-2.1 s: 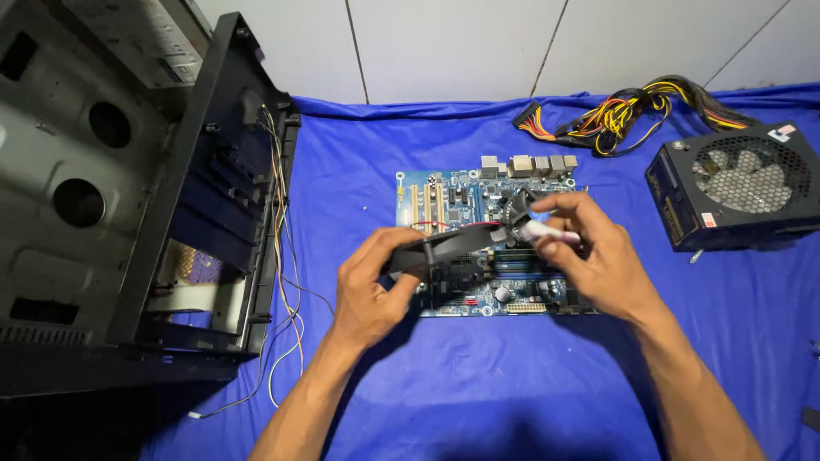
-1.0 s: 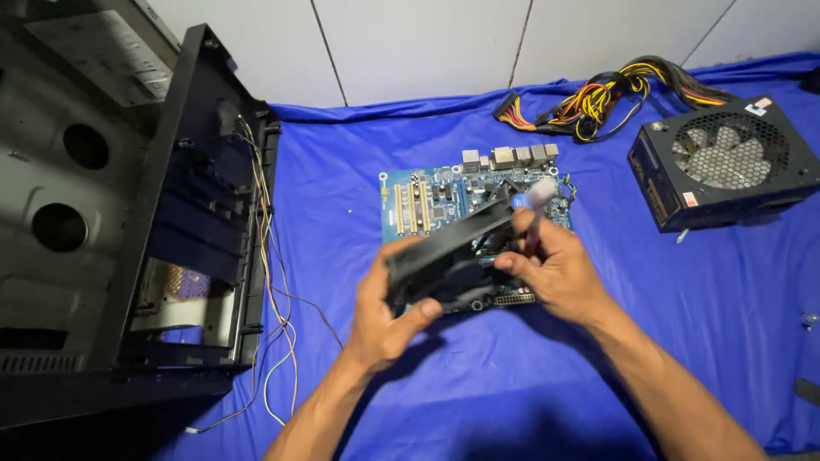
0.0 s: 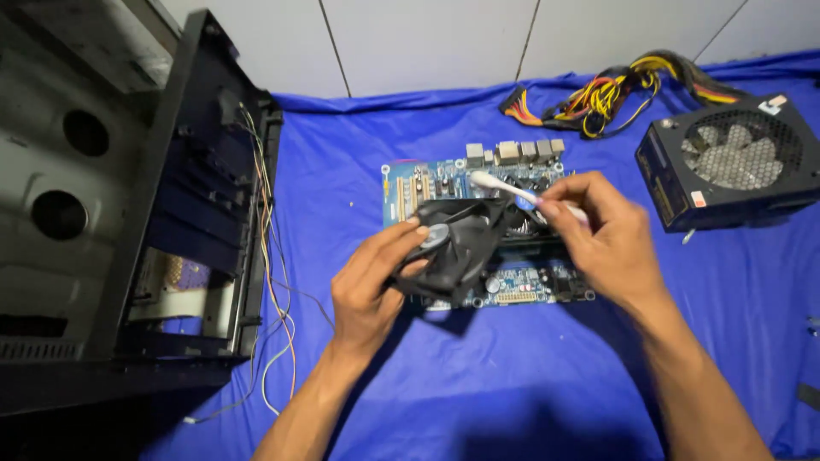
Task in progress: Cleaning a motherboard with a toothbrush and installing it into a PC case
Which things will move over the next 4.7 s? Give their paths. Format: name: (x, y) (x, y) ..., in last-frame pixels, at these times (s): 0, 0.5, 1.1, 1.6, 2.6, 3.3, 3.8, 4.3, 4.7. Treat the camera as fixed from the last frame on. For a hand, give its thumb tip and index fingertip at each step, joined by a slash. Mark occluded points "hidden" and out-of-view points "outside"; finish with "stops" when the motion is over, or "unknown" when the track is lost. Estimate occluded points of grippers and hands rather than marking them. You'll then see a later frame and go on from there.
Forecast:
black square case fan: (448, 246) (472, 256) (424, 228) (461, 255) (450, 239) (441, 238) stops
white and pink toothbrush: (532, 199) (567, 191) (521, 243) (535, 202) (493, 269) (537, 197) (505, 228) (546, 184) (541, 183)
left hand: (428, 258)/(428, 233) (484, 327)/(405, 195) (421, 265)/(365, 200) (453, 302)/(398, 206) (456, 299)/(389, 199) (438, 298)/(381, 201) (447, 296)/(384, 203) (436, 295)/(380, 200) (435, 295)/(377, 201)
right hand: (547, 211)/(548, 202) (528, 227)/(509, 209) (537, 235)/(541, 235) (552, 204)/(555, 202) (513, 258)/(519, 256) (571, 197)/(572, 192) (537, 218)/(541, 222) (579, 186)/(585, 186) (574, 189)/(578, 190)

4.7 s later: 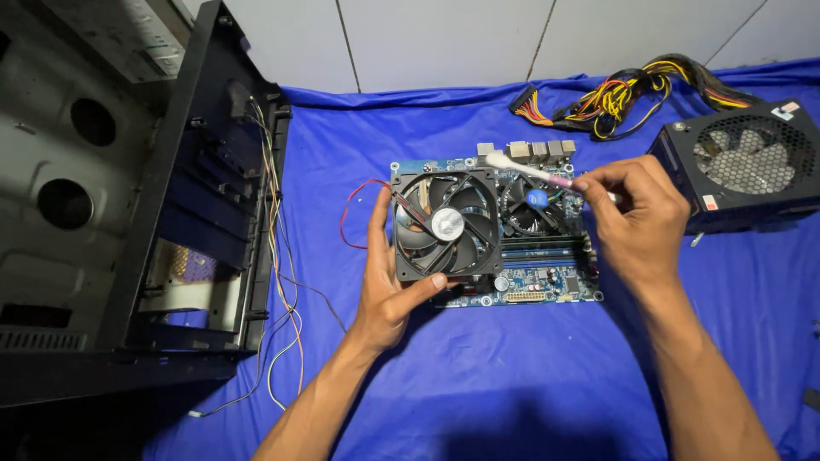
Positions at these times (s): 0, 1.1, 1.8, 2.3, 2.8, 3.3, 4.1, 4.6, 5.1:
black square case fan: (447, 225) (433, 214) (465, 229) (459, 227) (489, 250) (479, 262) (391, 229) (318, 62) (328, 81)
white and pink toothbrush: (548, 177) (498, 251) (540, 190) (543, 190) (527, 204) (574, 165) (588, 213) (581, 166) (575, 168)
left hand: (441, 283)/(386, 188) (438, 272)/(368, 187) (451, 284)/(406, 188) (441, 287)/(421, 190) (466, 306)/(451, 211) (450, 312)/(437, 213) (384, 229)/(379, 213) (307, 63)/(278, 37) (312, 76)/(294, 71)
right hand: (581, 184)/(585, 185) (528, 239)/(533, 240) (577, 182)/(587, 186) (574, 192)/(580, 194) (558, 203)/(576, 196) (607, 166)/(611, 176) (562, 225)/(570, 217) (618, 180)/(604, 166) (610, 179)/(598, 166)

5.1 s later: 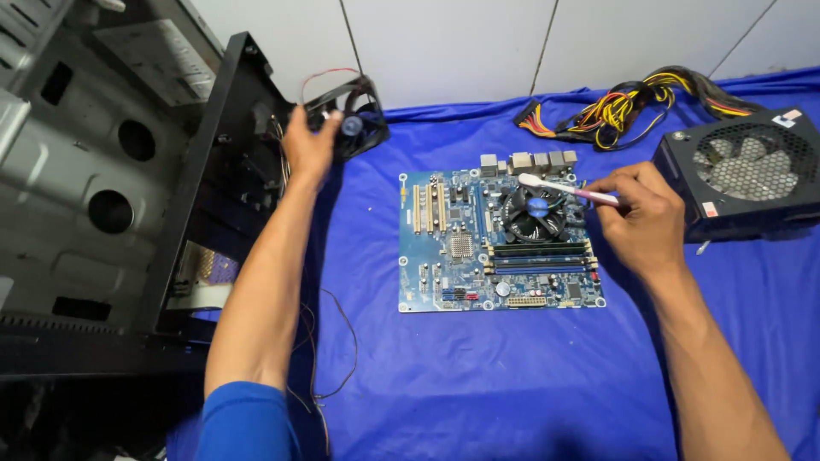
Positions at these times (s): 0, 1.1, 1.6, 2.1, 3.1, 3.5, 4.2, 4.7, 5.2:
black square case fan: (348, 122) (355, 150) stops
white and pink toothbrush: (570, 191) (535, 209) (487, 293) (470, 296) (451, 302) (462, 288) (437, 259) (432, 240) (430, 239)
left hand: (335, 118)/(319, 114) (321, 141)/(300, 117) (424, 201)/(416, 180) (422, 196)/(414, 196) (415, 201)/(407, 203) (413, 201)/(402, 202) (405, 202)/(402, 199) (397, 201)/(404, 200) (393, 206)/(403, 197)
right hand: (604, 200)/(591, 189) (569, 228)/(552, 207) (510, 335)/(507, 303) (467, 350)/(479, 305) (453, 355)/(464, 309) (461, 339)/(471, 295) (444, 299)/(442, 269) (440, 280)/(438, 249) (438, 272)/(437, 245)

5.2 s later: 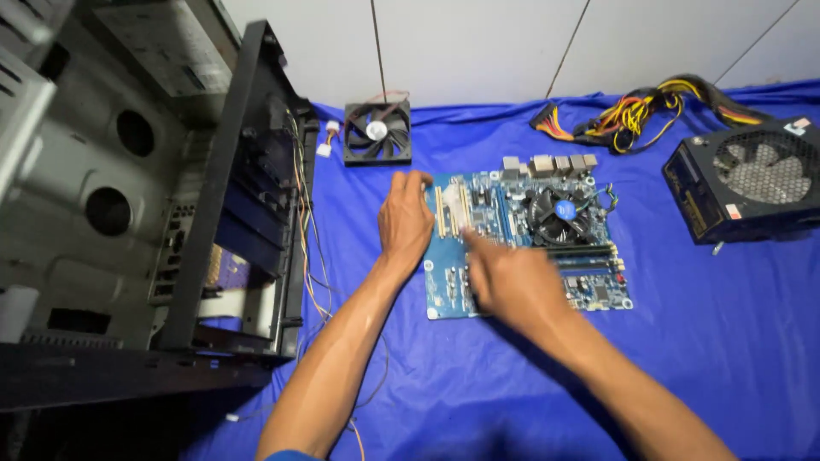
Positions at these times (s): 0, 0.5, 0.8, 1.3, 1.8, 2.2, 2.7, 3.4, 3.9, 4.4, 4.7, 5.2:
white and pink toothbrush: (464, 227) (466, 226) (467, 230) (536, 320) (554, 363) (561, 347) (511, 331) (502, 278) (535, 259) (606, 225) (602, 220) (628, 210)
blue motherboard: (523, 239) (523, 239) (523, 239) (523, 239) (523, 239) (523, 239) (523, 239) (523, 239) (523, 239) (523, 239) (528, 242) (542, 226)
left hand: (418, 193)/(429, 183) (409, 192)/(424, 177) (413, 191)/(426, 181) (438, 193)/(425, 173) (436, 190)/(427, 179) (433, 190)/(422, 180) (430, 191)/(420, 181) (431, 189)/(421, 179) (445, 189)/(430, 166) (434, 185)/(420, 166) (444, 180)/(418, 164) (445, 163)/(418, 141)
right hand: (475, 259)/(469, 233) (478, 266)/(471, 234) (477, 273)/(470, 240) (551, 375)/(549, 333) (570, 419)/(569, 382) (565, 394)/(573, 362) (522, 384)/(521, 343) (511, 333)/(510, 289) (589, 273)/(555, 254) (607, 248)/(625, 264) (592, 264)/(621, 249) (621, 240)/(633, 218)

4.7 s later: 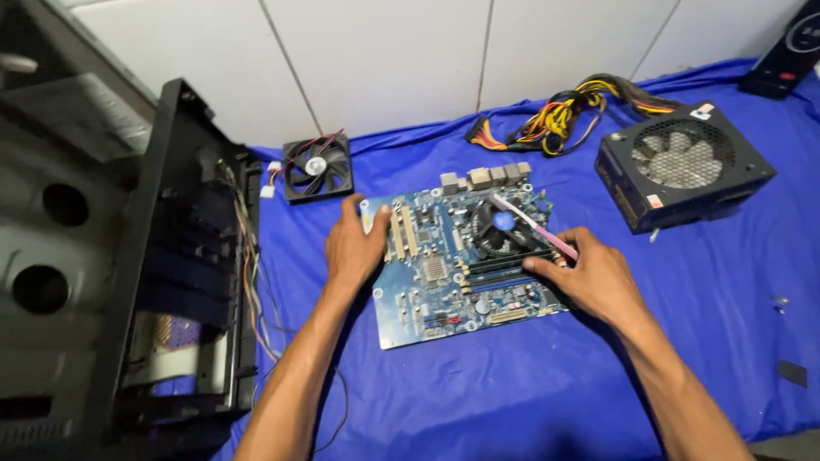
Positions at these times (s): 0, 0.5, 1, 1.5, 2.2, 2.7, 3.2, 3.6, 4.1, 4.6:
white and pink toothbrush: (536, 227) (553, 214) (527, 209) (524, 227) (448, 262) (446, 275) (445, 273) (443, 272) (439, 275) (443, 279)
blue motherboard: (466, 257) (470, 242) (466, 227) (462, 234) (453, 243) stops
left hand: (386, 211)/(362, 199) (378, 196)/(352, 179) (397, 218)/(370, 184) (390, 216)/(376, 190) (391, 222)/(379, 201) (387, 225)/(373, 205) (388, 227)/(376, 205) stops
right hand: (532, 269)/(559, 250) (553, 243)/(558, 221) (537, 232)/(542, 213) (534, 242)/(536, 224) (477, 296)/(458, 270) (468, 325)/(457, 281) (451, 319)/(453, 283) (450, 319)/(455, 289) (444, 323)/(446, 295) (456, 324)/(454, 305)

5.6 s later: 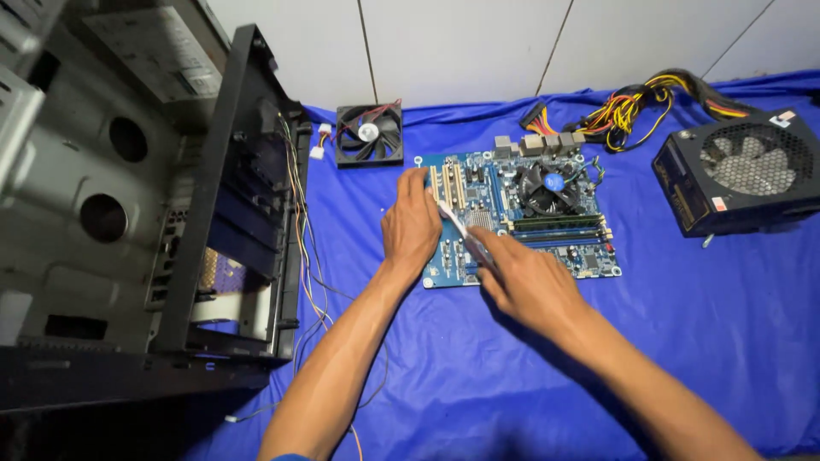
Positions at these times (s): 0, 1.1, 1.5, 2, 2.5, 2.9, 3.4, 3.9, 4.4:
white and pink toothbrush: (463, 230) (487, 190) (461, 184) (488, 239) (581, 259) (599, 247) (588, 281) (591, 305) (604, 298)
right hand: (488, 274)/(476, 236) (488, 223)/(494, 216) (463, 202)/(462, 191) (488, 287)/(488, 262) (589, 301)/(587, 265) (639, 286)/(621, 255) (623, 302)/(601, 288) (617, 341)/(607, 315) (641, 328)/(627, 304)

